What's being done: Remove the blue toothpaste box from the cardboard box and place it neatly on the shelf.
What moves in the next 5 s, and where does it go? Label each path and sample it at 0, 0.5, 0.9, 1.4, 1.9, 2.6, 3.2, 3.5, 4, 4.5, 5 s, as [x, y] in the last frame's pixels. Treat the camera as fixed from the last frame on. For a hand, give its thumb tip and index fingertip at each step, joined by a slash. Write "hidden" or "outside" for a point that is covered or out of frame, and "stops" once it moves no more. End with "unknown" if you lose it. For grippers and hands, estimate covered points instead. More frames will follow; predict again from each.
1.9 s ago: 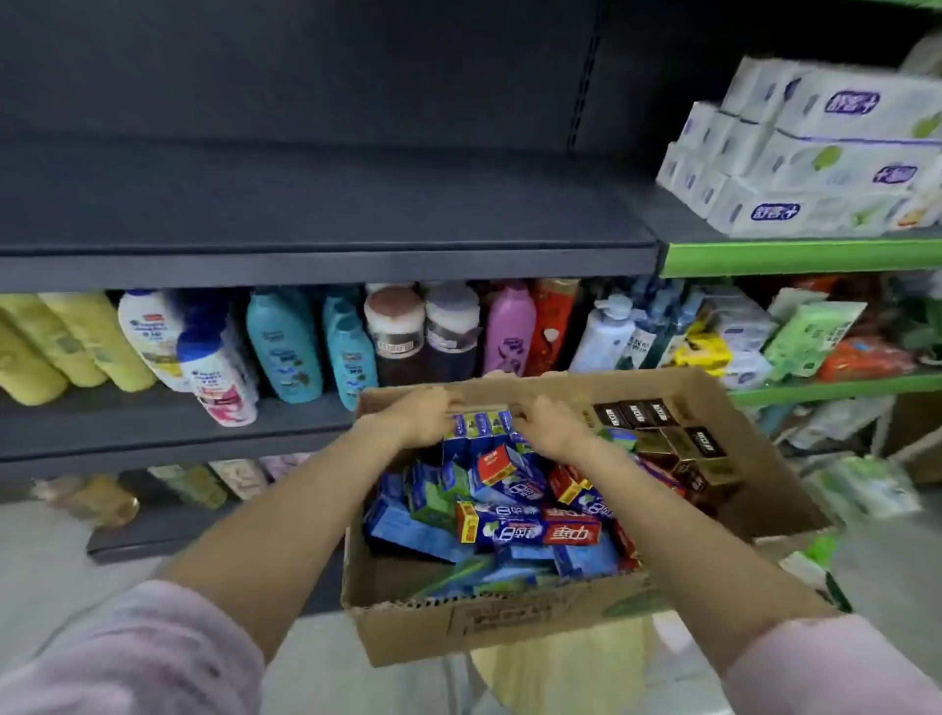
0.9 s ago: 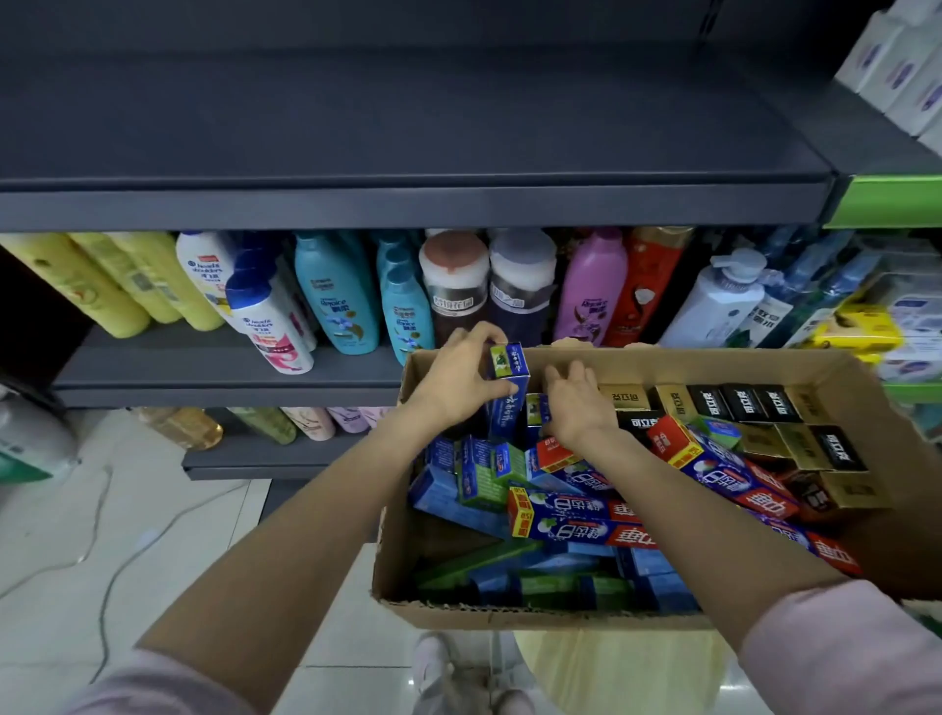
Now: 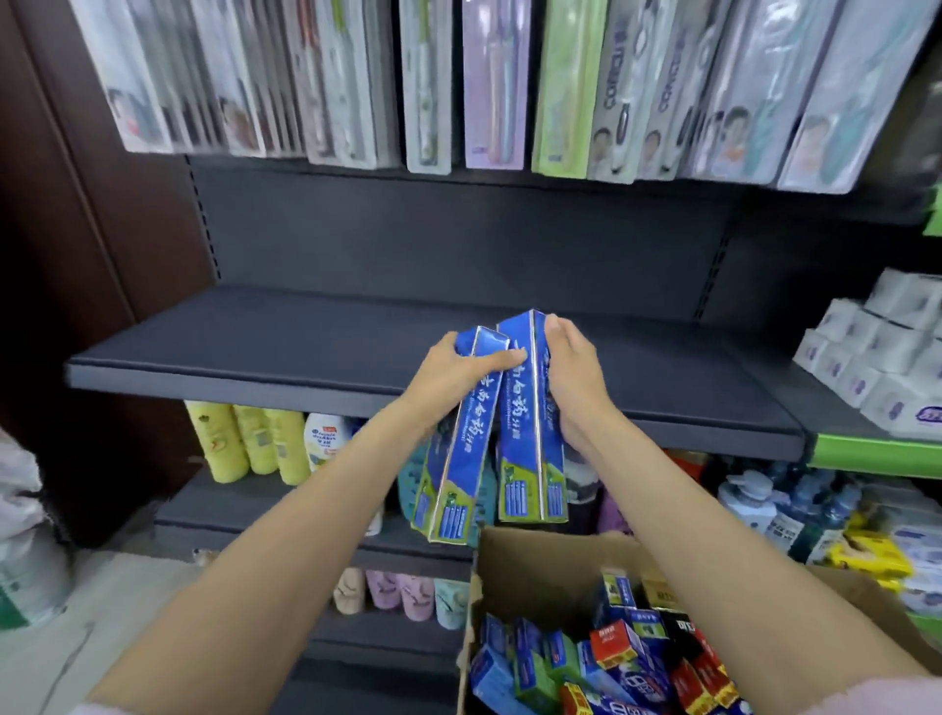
pair of blue Yunnan Baiyao toothpaste boxes: [461, 439] [301, 330] [216, 288] [211, 271] [211, 264] [248, 266] stops
blue Yunnan Baiyao toothpaste box: [530, 420] [341, 310] [267, 279] [225, 249] [237, 271] hidden hidden hidden hidden hidden hidden
blue Yunnan Baiyao toothpaste box: hidden hidden hidden hidden hidden hidden hidden hidden [629, 615] [637, 618] [645, 564]
left hand: [526, 355]/[494, 350] [324, 254]/[310, 259] [196, 208]/[197, 233] [164, 218]/[164, 237] [172, 217]/[181, 239] [193, 255]/[203, 230] [244, 256]/[255, 247] [392, 317]/[399, 324] [603, 526]/[610, 532] [595, 589]/[630, 580] [618, 559]/[596, 519]
right hand: [546, 318]/[524, 330] [312, 258]/[346, 231] [236, 254]/[256, 239] [230, 251]/[228, 234] [181, 244]/[193, 232] [253, 250]/[251, 224] [283, 252]/[286, 242] [428, 322]/[430, 315] [678, 559]/[670, 551] [658, 628]/[644, 587] [646, 533]/[654, 520]

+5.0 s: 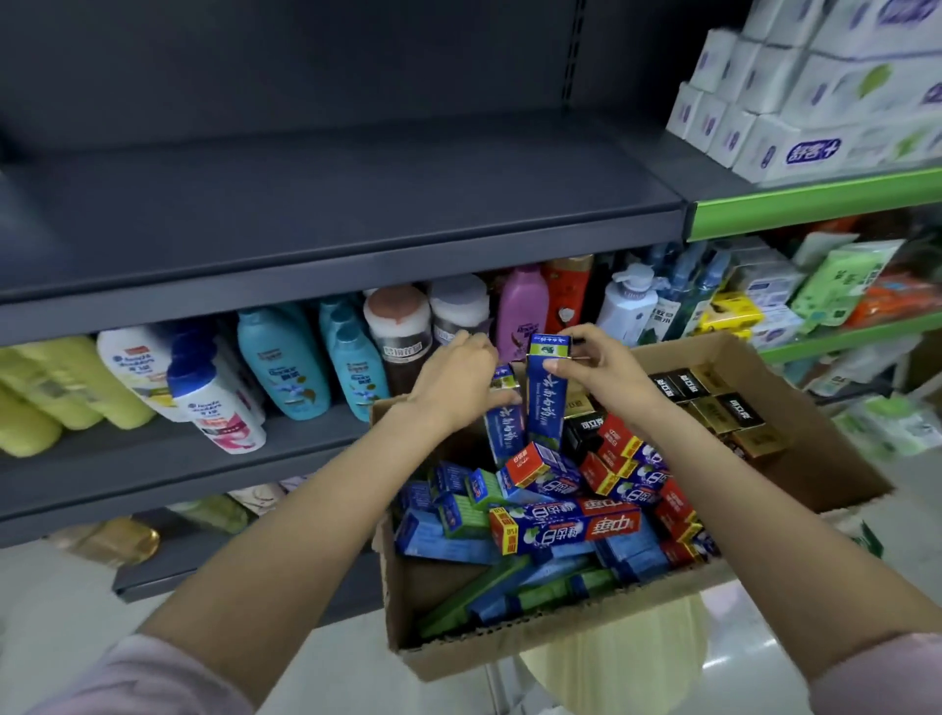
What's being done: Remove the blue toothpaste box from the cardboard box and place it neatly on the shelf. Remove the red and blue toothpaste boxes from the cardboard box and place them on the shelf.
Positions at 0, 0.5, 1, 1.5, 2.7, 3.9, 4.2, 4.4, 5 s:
pair of blue Yunnan Baiyao toothpaste boxes: [505, 419] [430, 341] [172, 274] outside outside outside stops
blue Yunnan Baiyao toothpaste box: [546, 391] [497, 339] [121, 196] outside hidden hidden hidden hidden hidden
left hand: [520, 392]/[492, 360] [404, 223]/[399, 235] outside outside outside [29, 135]/[43, 123] [382, 238]/[378, 225] [494, 328]/[487, 323] [551, 462]/[538, 437]
right hand: [544, 359]/[550, 343] [454, 206]/[439, 242] outside outside outside [113, 157]/[120, 157] [432, 256]/[433, 270] [545, 347]/[541, 350] [622, 447]/[616, 415]

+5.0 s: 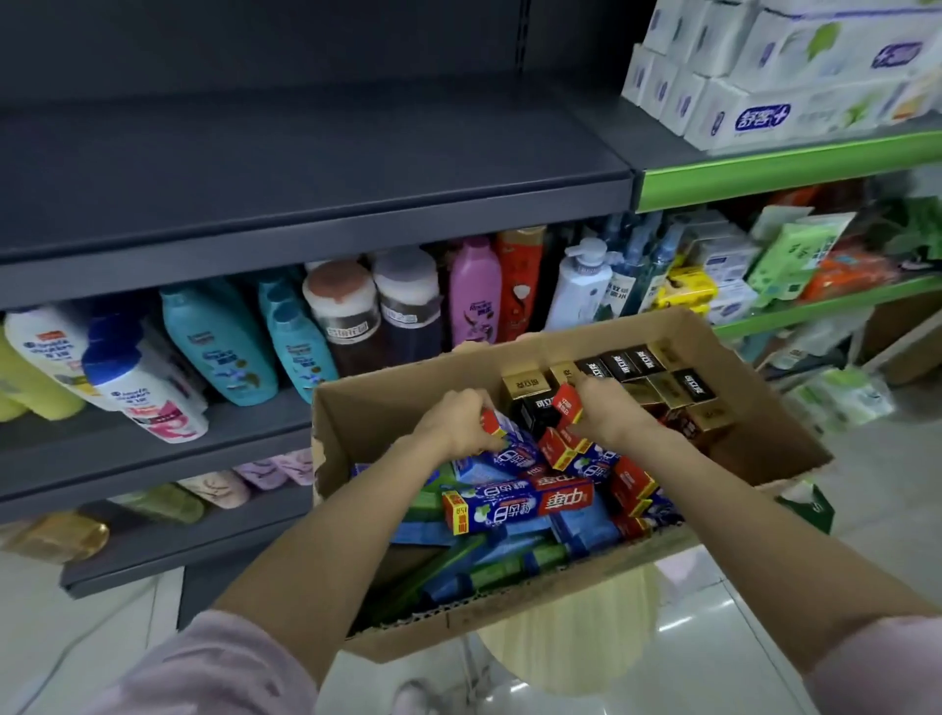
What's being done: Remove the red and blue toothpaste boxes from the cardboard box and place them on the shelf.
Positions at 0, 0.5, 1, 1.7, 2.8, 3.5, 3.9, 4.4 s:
pair of red and blue Zhonghua toothpaste boxes: [506, 438] [474, 369] [185, 308] outside outside outside outside outside
red and blue Zhonghua toothpaste box: [571, 410] [543, 338] [277, 229] outside outside outside outside hidden
left hand: [504, 444]/[492, 419] [482, 264]/[460, 280] [206, 127]/[162, 153] outside outside outside outside outside
right hand: [575, 427]/[571, 394] [529, 254]/[543, 251] [197, 78]/[215, 119] outside outside outside outside outside

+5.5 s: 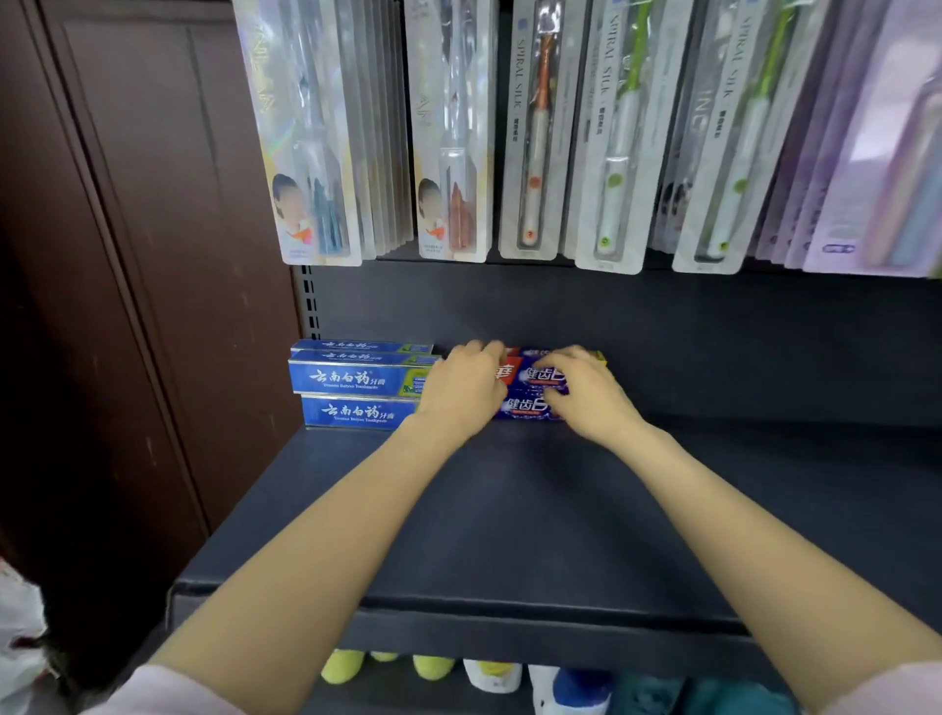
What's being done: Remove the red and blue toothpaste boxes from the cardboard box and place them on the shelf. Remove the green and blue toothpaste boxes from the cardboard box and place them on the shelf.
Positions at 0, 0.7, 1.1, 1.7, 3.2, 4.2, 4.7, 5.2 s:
pair of red and blue Zhonghua toothpaste boxes: [524, 385] [493, 380] stops
green Crest toothpaste box: hidden outside outside outside [649, 556] [602, 413] [645, 379] [662, 384]
light blue Crest toothpaste box: hidden outside outside outside [833, 502] [668, 414] stops
left hand: [496, 373]/[496, 354] outside outside outside [778, 453]/[701, 421] [605, 316]/[562, 333] [606, 375]/[586, 343] [608, 400]/[605, 351]
right hand: [548, 387]/[534, 358] outside outside outside [810, 453]/[763, 416] [642, 382]/[616, 387] [685, 369]/[659, 348] [688, 390]/[664, 353]

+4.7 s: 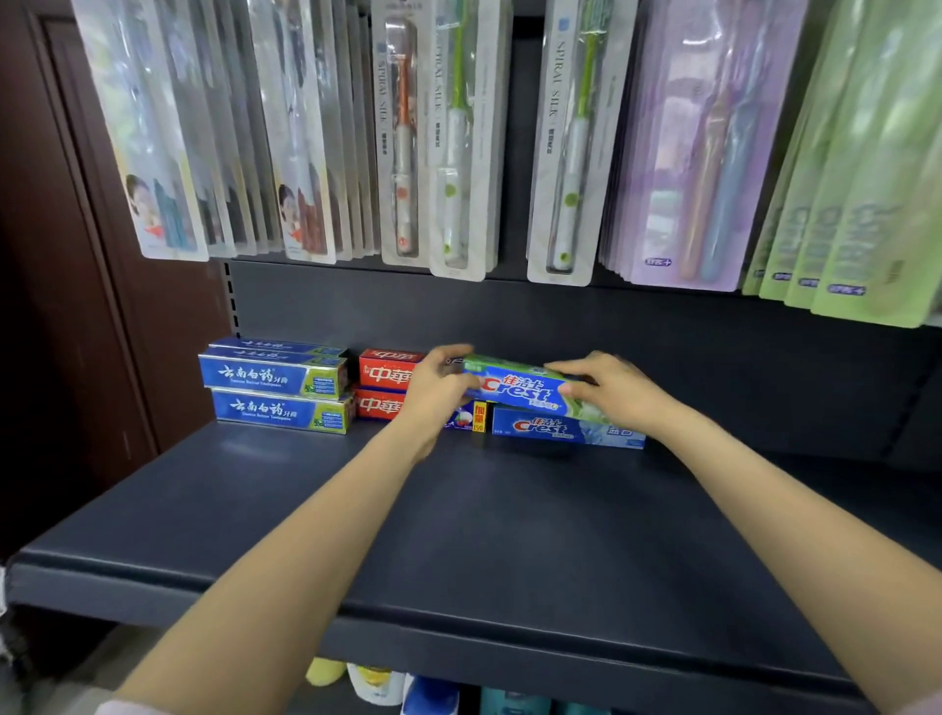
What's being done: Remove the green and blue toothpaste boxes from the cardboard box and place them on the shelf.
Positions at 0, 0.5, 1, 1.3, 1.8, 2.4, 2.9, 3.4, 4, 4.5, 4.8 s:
green Crest toothpaste box: [530, 388] [564, 396] [581, 399] stops
blue Yunnan Baiyao toothpaste box: hidden hidden hidden outside outside outside outside outside outside outside [566, 562]
green Crest toothpaste box: outside outside outside outside outside outside outside outside outside outside [771, 673]
left hand: [482, 380]/[471, 349] [501, 407]/[505, 359] [556, 430]/[560, 409] [735, 604]/[738, 601] outside outside outside outside outside outside/[707, 649] [585, 583]/[505, 504]
right hand: [557, 378]/[542, 357] [584, 403]/[566, 365] [626, 432]/[610, 418] [815, 645]/[801, 667] outside outside outside outside outside outside [635, 634]/[641, 481]

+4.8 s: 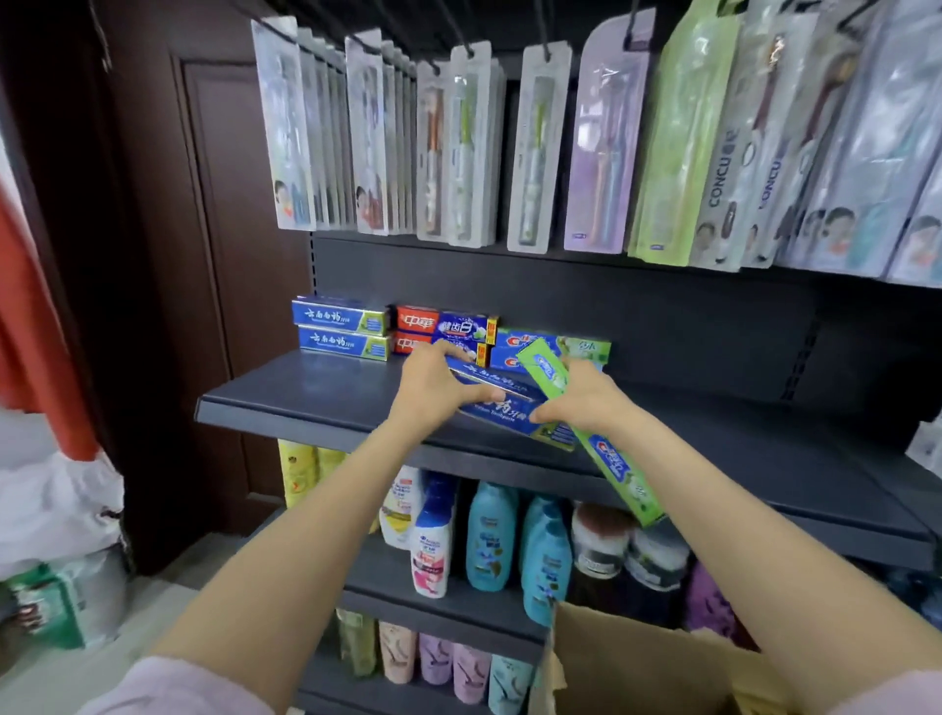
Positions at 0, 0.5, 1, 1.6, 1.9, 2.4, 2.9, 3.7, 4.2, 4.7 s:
blue Yunnan Baiyao toothpaste box: [508, 404] [417, 345] [339, 338] [331, 346] stops
green Crest toothpaste box: [592, 433] [467, 354] [403, 336] [408, 342] [460, 325] [531, 347] [537, 368] [555, 374] stops
light blue Crest toothpaste box: outside outside outside outside outside outside outside outside outside [633, 618]
left hand: [506, 393]/[471, 360] [408, 344]/[405, 314] [330, 335]/[334, 310] [386, 314]/[396, 311] [450, 321]/[450, 311] [484, 350]/[505, 322] [491, 360]/[507, 341] [595, 555]/[591, 559] [557, 670]/[554, 616] [626, 657]/[624, 602]
right hand: [529, 417]/[551, 357] [426, 337]/[440, 312] [361, 310]/[382, 290] [393, 289]/[397, 302] [443, 301]/[450, 296] [538, 344]/[523, 324] [555, 368]/[551, 347] [639, 578]/[623, 577] outside [682, 564]/[662, 555]

